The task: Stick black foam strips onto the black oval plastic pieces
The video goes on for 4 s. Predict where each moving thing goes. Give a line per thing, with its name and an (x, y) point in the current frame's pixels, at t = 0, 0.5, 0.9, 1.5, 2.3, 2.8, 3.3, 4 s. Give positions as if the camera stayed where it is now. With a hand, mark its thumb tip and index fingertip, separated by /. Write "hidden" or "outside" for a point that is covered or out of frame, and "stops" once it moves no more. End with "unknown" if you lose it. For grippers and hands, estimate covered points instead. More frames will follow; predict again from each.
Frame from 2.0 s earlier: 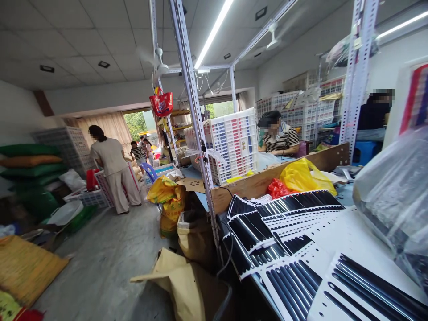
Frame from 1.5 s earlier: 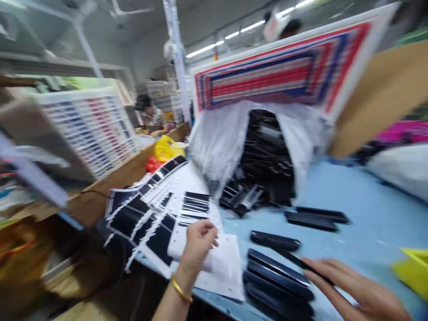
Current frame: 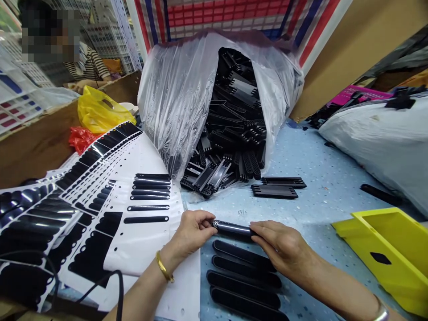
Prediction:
left hand: (216, 230)/(220, 221) (215, 229)/(219, 223) (214, 228)/(219, 223) (215, 227)/(219, 223) (219, 221)/(219, 228) (219, 221)/(218, 228) stops
right hand: (257, 233)/(245, 230) (253, 232)/(247, 238) (251, 232)/(247, 240) (249, 233)/(245, 238) (248, 235)/(241, 232) (247, 236)/(240, 232) (251, 236)/(242, 232) (260, 231)/(270, 249)

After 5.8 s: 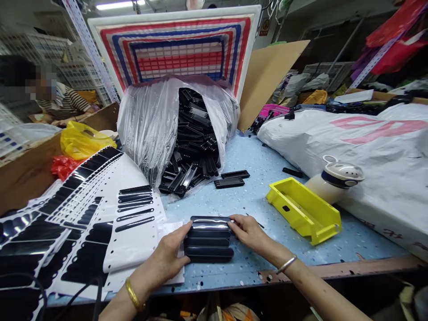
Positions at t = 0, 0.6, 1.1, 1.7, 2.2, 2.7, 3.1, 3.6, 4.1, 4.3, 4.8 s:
bunch of black oval plastic pieces: (209, 242) (210, 242) (210, 226) (208, 202) (209, 206) (206, 204) (207, 206) (208, 230) (207, 231) (206, 231) (210, 232)
black oval plastic piece: hidden hidden hidden hidden (208, 189) (208, 189) (208, 189) (208, 189) (208, 189) (207, 191) (206, 212)
left hand: (184, 258)/(193, 221) (190, 261)/(197, 220) (194, 235)/(192, 206) (195, 189)/(191, 208) (196, 209)/(186, 208) (192, 215)/(189, 202) (196, 220)/(195, 198) (192, 248)/(190, 226) (190, 248)/(188, 231) (190, 248)/(189, 232) (186, 245)/(184, 219)
right hand: (228, 221)/(227, 226) (233, 272)/(225, 224) (231, 239)/(224, 218) (211, 192)/(227, 205) (231, 219)/(231, 211) (220, 207)/(235, 217) (222, 193)/(220, 193) (221, 220)/(222, 228) (222, 194)/(216, 182) (220, 190)/(214, 184) (212, 214)/(213, 215)

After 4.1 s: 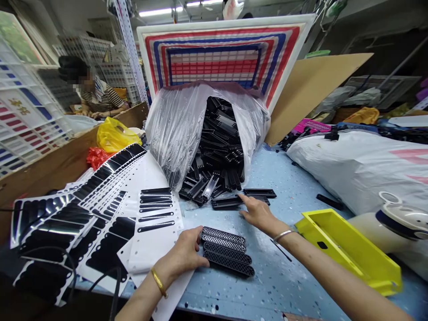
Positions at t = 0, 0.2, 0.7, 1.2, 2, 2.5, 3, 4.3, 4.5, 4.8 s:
white backing sheet with black strips: (155, 227) (155, 227) (155, 227) (155, 227) (155, 227) (155, 227) (155, 227) (161, 224) (159, 223) (145, 205)
bunch of black oval plastic pieces: (225, 251) (225, 251) (227, 251) (218, 238) (225, 250) (228, 252) (226, 254) (222, 253) stops
black oval plastic piece: (227, 203) (227, 205) (225, 228) (220, 211) (224, 230) hidden hidden hidden hidden hidden
left hand: (207, 266)/(206, 246) (207, 267)/(207, 248) (203, 261)/(202, 232) (212, 210)/(206, 211) (205, 218)/(210, 219) (208, 228)/(209, 220) (205, 226)/(206, 216) (156, 277)/(164, 240) (135, 258)/(147, 251) (112, 221)/(123, 221)
right hand: (243, 212)/(237, 197) (241, 207)/(234, 198) (232, 233)/(231, 233) (231, 217)/(231, 213) (242, 220)/(243, 228) (248, 225)/(236, 228) (256, 219)/(241, 220) (220, 244)/(220, 239) (175, 308)/(164, 287) (168, 297)/(158, 281)

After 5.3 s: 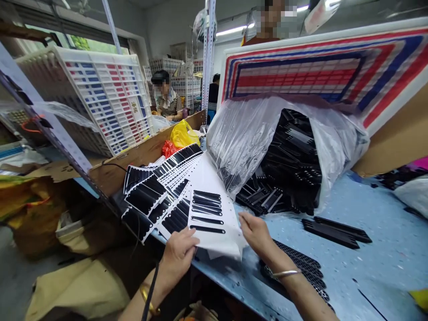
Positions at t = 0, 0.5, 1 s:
white backing sheet with black strips: (211, 223) (211, 235) (216, 247)
left hand: (190, 244)/(202, 242) (187, 257)/(189, 247) (206, 247)/(203, 247)
right hand: (233, 218)/(231, 223) (227, 270)/(209, 262) (224, 275)/(219, 266)

